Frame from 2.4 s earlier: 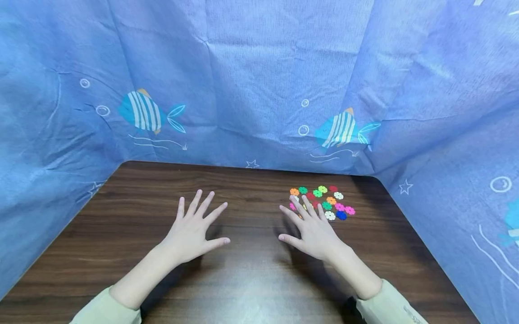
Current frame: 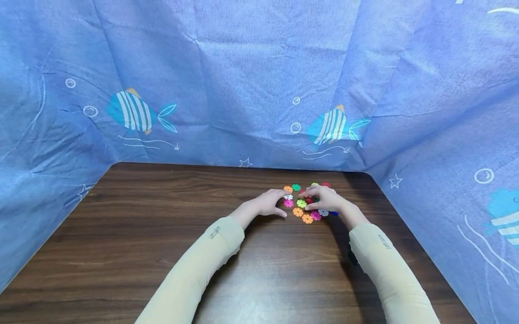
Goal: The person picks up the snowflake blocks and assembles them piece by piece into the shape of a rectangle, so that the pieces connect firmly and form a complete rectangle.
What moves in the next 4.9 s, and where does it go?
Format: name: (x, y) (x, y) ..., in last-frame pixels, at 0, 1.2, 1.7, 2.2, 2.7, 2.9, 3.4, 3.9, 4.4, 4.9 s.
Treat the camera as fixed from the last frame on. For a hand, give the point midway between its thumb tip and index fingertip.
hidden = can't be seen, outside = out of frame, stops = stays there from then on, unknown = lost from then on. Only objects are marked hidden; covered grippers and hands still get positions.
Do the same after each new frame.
white snowflake block: (288, 197) (277, 207) (272, 207) (261, 200) (252, 198) (248, 196) (244, 197) (248, 205) stops
yellow-green snowflake block: (302, 203) (303, 203) (300, 199) (296, 190) (284, 187) (278, 189) (262, 197) (259, 204) stops
left hand: (289, 205) (281, 208) (274, 205) (262, 199) (251, 199) (247, 198) (244, 200) (247, 207) stops
right hand: (303, 203) (304, 204) (302, 199) (297, 190) (284, 187) (279, 190) (262, 196) (258, 202) stops

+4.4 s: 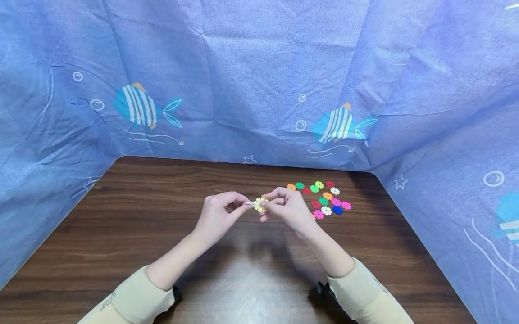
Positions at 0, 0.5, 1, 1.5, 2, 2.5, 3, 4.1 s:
white snowflake block: (251, 204) (251, 203) (250, 211) (251, 212) (242, 206) (233, 210) stops
yellow-green snowflake block: (261, 204) (262, 204) (259, 212) (259, 213) (252, 207) (243, 212) stops
left hand: (251, 207) (252, 206) (250, 212) (251, 214) (243, 209) (233, 214) (233, 213) (236, 211)
right hand: (261, 203) (262, 203) (259, 209) (259, 210) (272, 204) (298, 206) (304, 208) (304, 208)

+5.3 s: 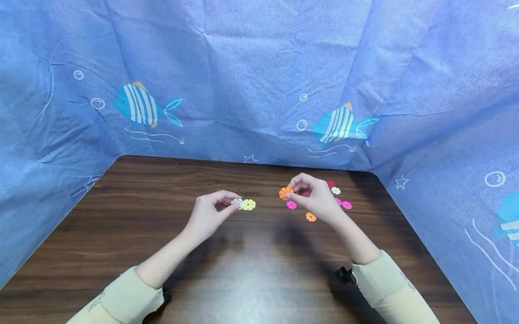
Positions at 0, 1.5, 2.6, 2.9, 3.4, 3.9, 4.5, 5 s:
yellow-green snowflake block: (248, 204) (256, 211) (248, 209) (243, 209) (239, 209) (240, 209) (240, 207) (242, 205)
orange snowflake block: (286, 193) (268, 211) (260, 209) (256, 209) (251, 209) (251, 208) (252, 206) (253, 204)
left hand: (240, 204) (249, 210) (241, 209) (236, 209) (231, 208) (232, 208) stops
right hand: (288, 194) (269, 212) (272, 206) (284, 203) (295, 200) (291, 204) (293, 205) (296, 196)

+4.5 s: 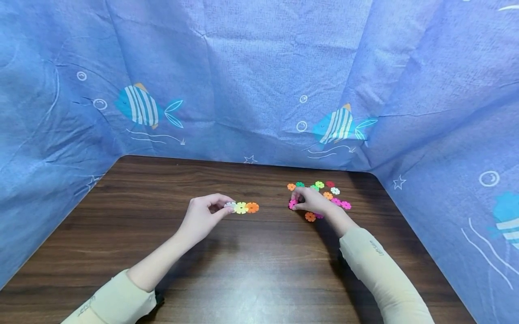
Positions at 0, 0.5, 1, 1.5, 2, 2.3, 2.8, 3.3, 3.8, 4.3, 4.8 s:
white snowflake block: (230, 206) (232, 205) (233, 204) (236, 202) (240, 205) (240, 205) (240, 208) (241, 210) (242, 211) (242, 204) (239, 214)
yellow-green snowflake block: (241, 208) (243, 206) (244, 206) (247, 204) (250, 207) (250, 208) (251, 210) (252, 212) (252, 213) (252, 207) (248, 214)
orange snowflake block: (253, 208) (254, 205) (256, 205) (259, 203) (262, 207) (262, 208) (263, 211) (263, 213) (263, 215) (263, 207) (258, 214)
pink snowflake block: (293, 204) (294, 196) (290, 194) (282, 203) (275, 208) (274, 209) (273, 212) (272, 216) (272, 218) (272, 210) (270, 216)
left hand: (234, 207) (235, 206) (236, 206) (240, 205) (243, 208) (243, 209) (244, 210) (245, 211) (246, 212) (245, 207) (259, 216)
right hand: (293, 205) (295, 197) (292, 192) (284, 200) (276, 205) (275, 206) (273, 208) (273, 212) (270, 214) (270, 205) (269, 210)

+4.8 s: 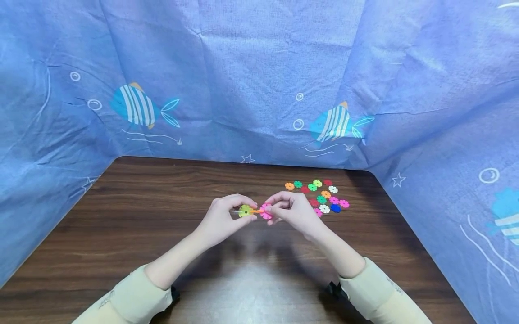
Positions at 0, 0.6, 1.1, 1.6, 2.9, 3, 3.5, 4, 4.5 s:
yellow-green snowflake block: (245, 212) (242, 214) (236, 215) stops
orange snowflake block: (255, 212) (252, 214) (247, 214) stops
pink snowflake block: (266, 212) (264, 214) (258, 214) stops
orange snowflake block: (308, 215) (308, 215) (308, 215) (308, 215) (309, 213) (310, 213) (305, 203) (292, 200) (279, 206)
right hand: (266, 207) (278, 201) (305, 198) (310, 207) (310, 217) (310, 217) (304, 208) (291, 204) (278, 208)

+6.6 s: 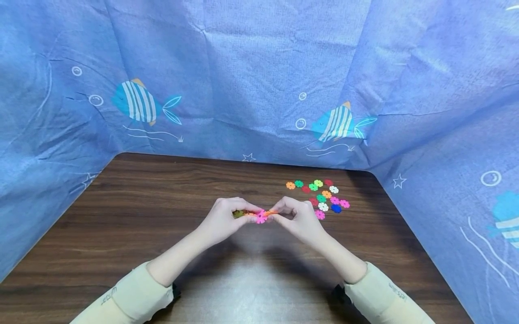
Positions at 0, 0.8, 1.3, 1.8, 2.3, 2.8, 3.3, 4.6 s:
yellow-green snowflake block: (238, 214) (233, 211) (233, 210) (233, 209) (232, 210) (230, 208) (230, 208) (236, 210)
orange snowflake block: (250, 214) (244, 211) (244, 210) (242, 209) (242, 210) (240, 208) (240, 208) (247, 210)
pink snowflake block: (261, 217) (254, 209) (253, 208) (252, 208) (251, 207) (249, 205) (249, 205) (257, 208)
orange snowflake block: (271, 212) (264, 205) (263, 204) (262, 204) (261, 204) (260, 201) (258, 200) (266, 202)
pink snowflake block: (320, 215) (320, 215) (320, 215) (320, 215) (321, 214) (318, 211) (316, 199) (286, 195)
left hand: (260, 217) (255, 211) (254, 210) (253, 210) (251, 210) (251, 208) (251, 206) (259, 211)
right hand: (270, 217) (295, 202) (316, 206) (320, 215) (322, 216) (320, 211) (317, 197) (286, 192)

